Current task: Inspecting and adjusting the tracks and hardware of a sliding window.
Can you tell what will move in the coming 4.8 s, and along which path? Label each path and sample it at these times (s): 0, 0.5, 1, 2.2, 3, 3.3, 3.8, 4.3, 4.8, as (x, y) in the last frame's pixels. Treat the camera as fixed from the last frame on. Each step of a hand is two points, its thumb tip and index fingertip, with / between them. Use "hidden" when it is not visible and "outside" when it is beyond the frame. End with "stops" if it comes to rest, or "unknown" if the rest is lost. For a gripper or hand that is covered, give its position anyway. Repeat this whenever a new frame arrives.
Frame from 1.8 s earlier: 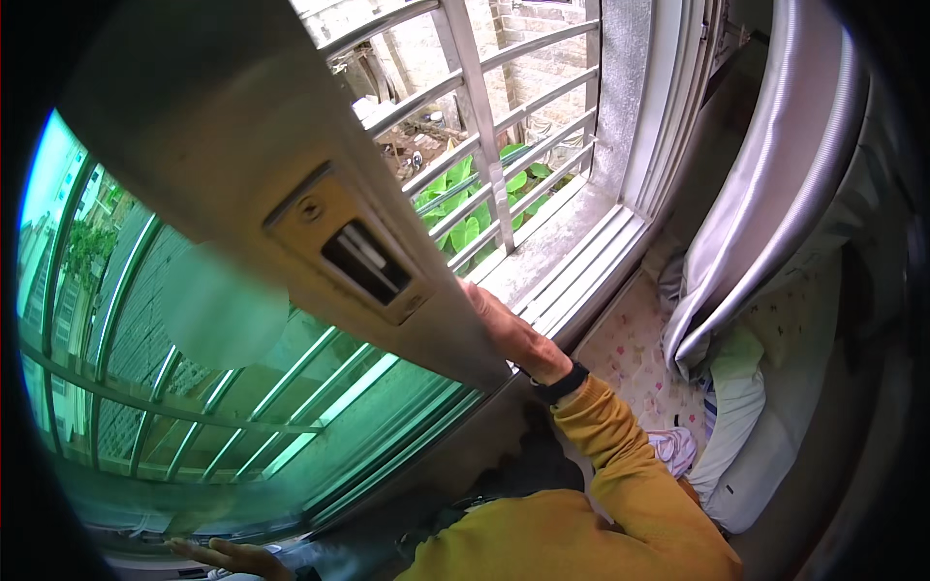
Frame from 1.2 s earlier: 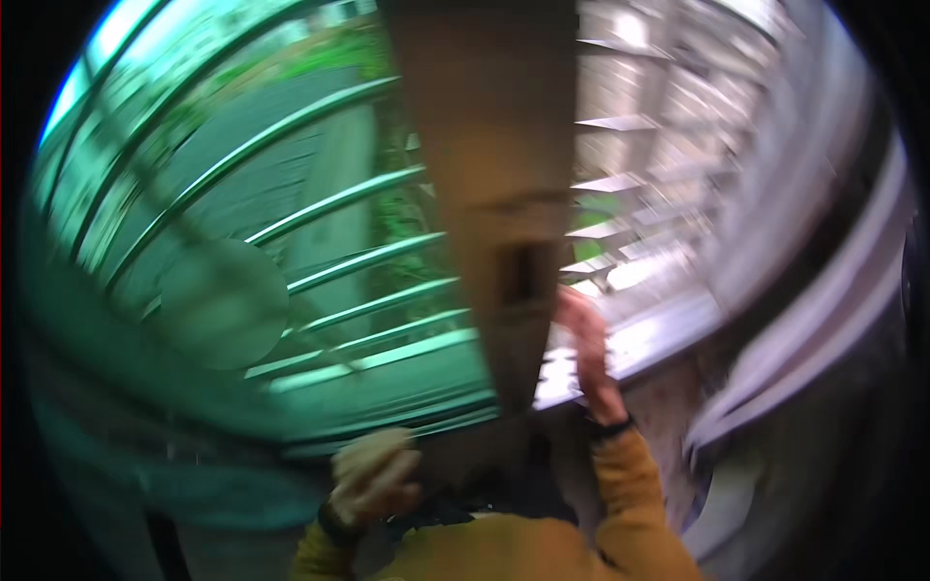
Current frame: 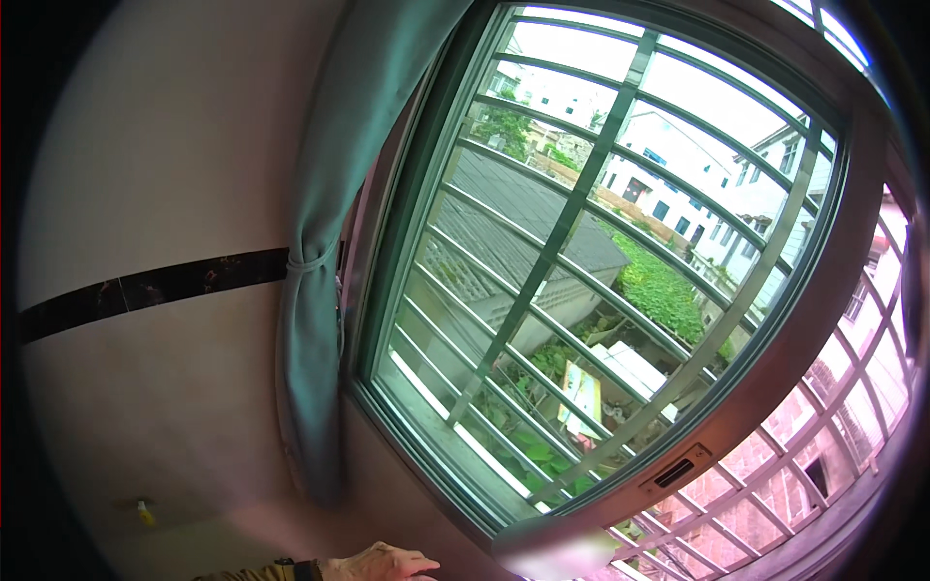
thin metal scraper blade: hidden hidden hidden (479, 580) (686, 542) (693, 476) (684, 351) (668, 218) (651, 201)
left hand: outside/(434, 567) (396, 552)/(394, 532) (479, 574)/(483, 558) (482, 560)/(485, 563) (457, 539)/(465, 530) (404, 514)/(409, 507) (377, 505)/(376, 501) (359, 512)/(358, 507) (361, 526)/(358, 521)
right hand: outside outside outside outside/(491, 577) (694, 540)/(692, 529) (716, 462)/(708, 458) (686, 360)/(674, 366) (686, 227)/(672, 228) (673, 220)/(658, 208)

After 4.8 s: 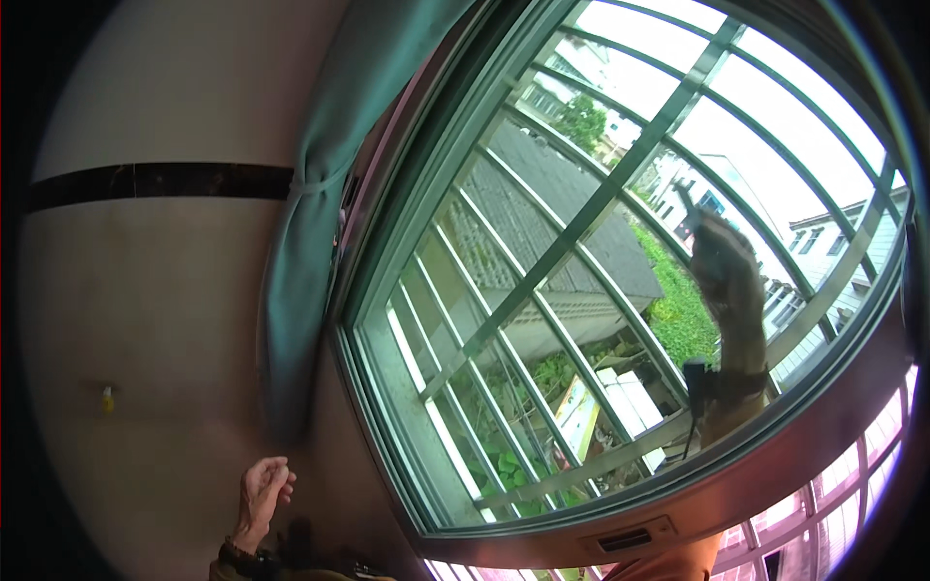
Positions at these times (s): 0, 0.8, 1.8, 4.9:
thin metal scraper blade: (686, 200) (684, 182) (544, 276) (721, 149)
left hand: (281, 468)/(284, 463) (295, 466)/(297, 463) (293, 466)/(298, 467) (241, 483)/(254, 483)
right hand: (708, 227)/(692, 211) (681, 237)/(675, 223) (566, 276)/(556, 272) (713, 188)/(715, 167)

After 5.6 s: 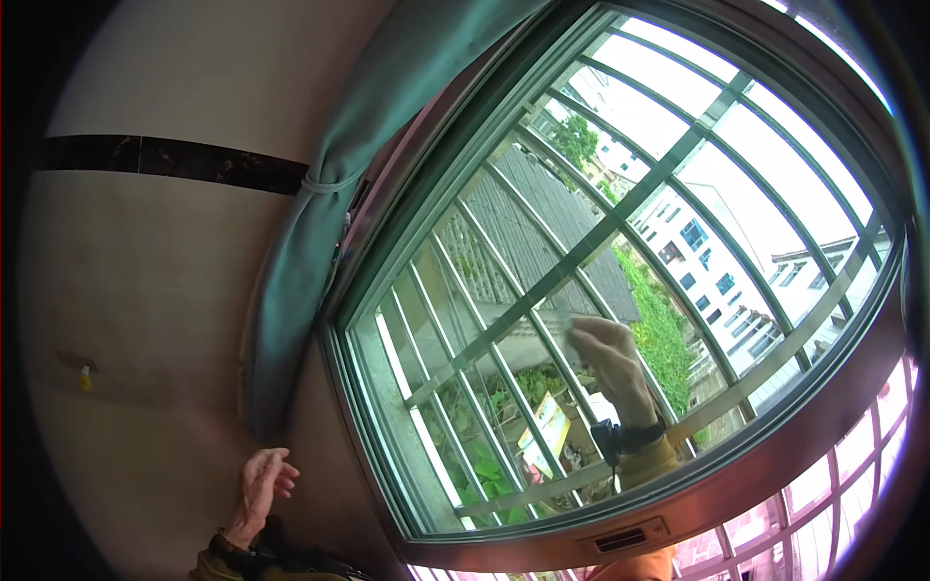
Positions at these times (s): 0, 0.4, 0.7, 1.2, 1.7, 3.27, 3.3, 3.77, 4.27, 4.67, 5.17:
thin metal scraper blade: hidden hidden hidden outside outside hidden hidden outside outside (676, 526) (654, 422)
thin metal scraper blade: hidden hidden hidden hidden hidden (250, 567) (251, 570) (264, 552) (294, 487) (298, 458) (283, 464)
left hand: (275, 455)/(286, 454) (348, 489)/(357, 499) (380, 535)/(380, 546) outside outside (257, 570)/(250, 562) (258, 574)/(250, 566) (268, 552)/(265, 550) (296, 484)/(295, 487) (296, 450)/(293, 454) (282, 456)/(279, 459)
right hand: (583, 332)/(572, 324) (648, 457)/(646, 450) (635, 558)/(640, 550) outside outside unknown

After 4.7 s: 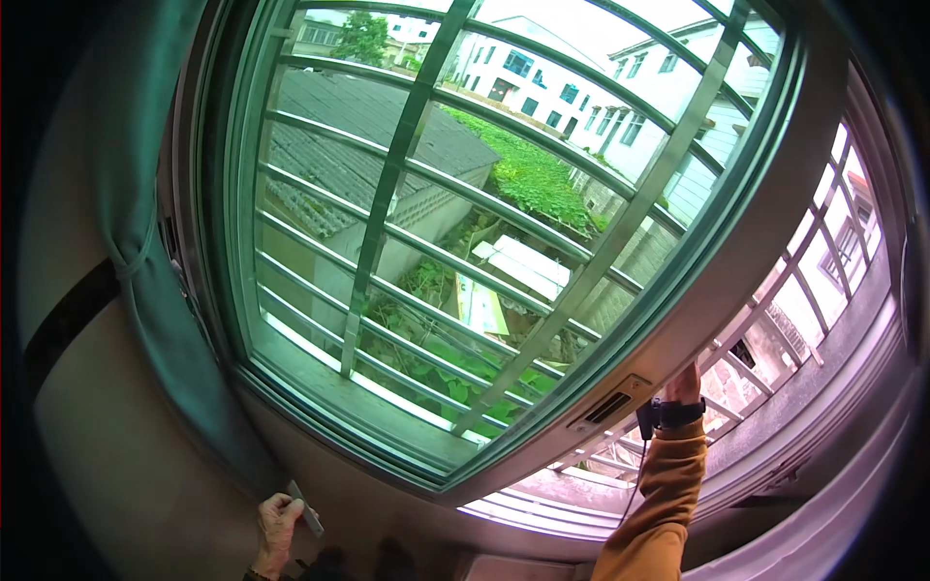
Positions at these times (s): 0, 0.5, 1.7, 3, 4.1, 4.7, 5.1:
thin metal scraper blade: (642, 355) (561, 273) hidden hidden hidden (548, 106) (512, 48)
thin metal scraper blade: (305, 508) (302, 524) (358, 500) hidden (280, 488) (273, 520) (294, 555)
left hand: (298, 504)/(300, 509) (295, 518)/(296, 523) (353, 496)/(350, 494) (453, 506)/(453, 510) (291, 490)/(295, 490) (279, 517)/(284, 517) (299, 553)/(304, 551)
right hand: (674, 317)/(661, 313) (580, 267)/(572, 279) (609, 369)/(595, 364) (476, 511)/(462, 515) (644, 304)/(634, 301) (564, 107)/(549, 112) (536, 58)/(515, 58)

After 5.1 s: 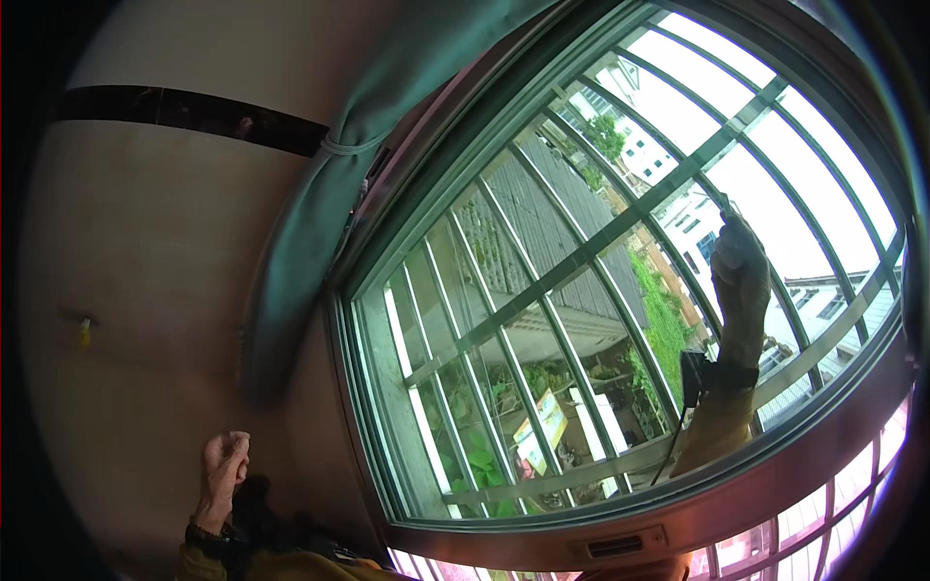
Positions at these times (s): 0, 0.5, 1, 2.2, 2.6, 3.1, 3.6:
thin metal scraper blade: (725, 206) (582, 298) (641, 254) (629, 284) (674, 229) (654, 244) (661, 247)
thin metal scraper blade: (237, 437) (239, 438) (244, 434) (270, 414) (264, 422) (278, 426) (274, 426)
left hand: (243, 440)/(246, 444) (245, 440)/(248, 444) (249, 436)/(254, 440) (275, 414)/(280, 421) (268, 426)/(270, 430) (282, 427)/(286, 433) (279, 428)/(281, 434)
right hand: (738, 224)/(724, 216) (593, 294)/(587, 296) (655, 262)/(643, 263) (634, 290)/(629, 300) (683, 244)/(671, 245) (665, 254)/(651, 253) (670, 262)/(654, 261)

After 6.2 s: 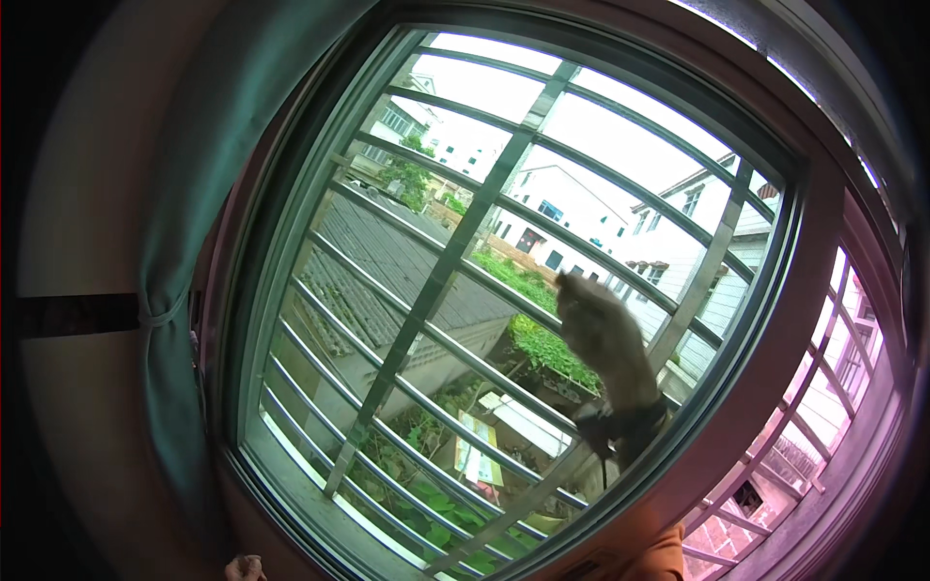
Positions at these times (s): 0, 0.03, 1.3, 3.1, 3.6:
thin metal scraper blade: (561, 276) (601, 260) (604, 221) (630, 308) (467, 454)
left hand: (257, 555)/(262, 564) (257, 553)/(262, 562) (257, 568)/(262, 572) (254, 580)/(259, 580) outside
right hand: (596, 285)/(577, 286) (616, 270)/(596, 270) (598, 247)/(602, 216) (605, 338)/(601, 319) (482, 456)/(483, 457)

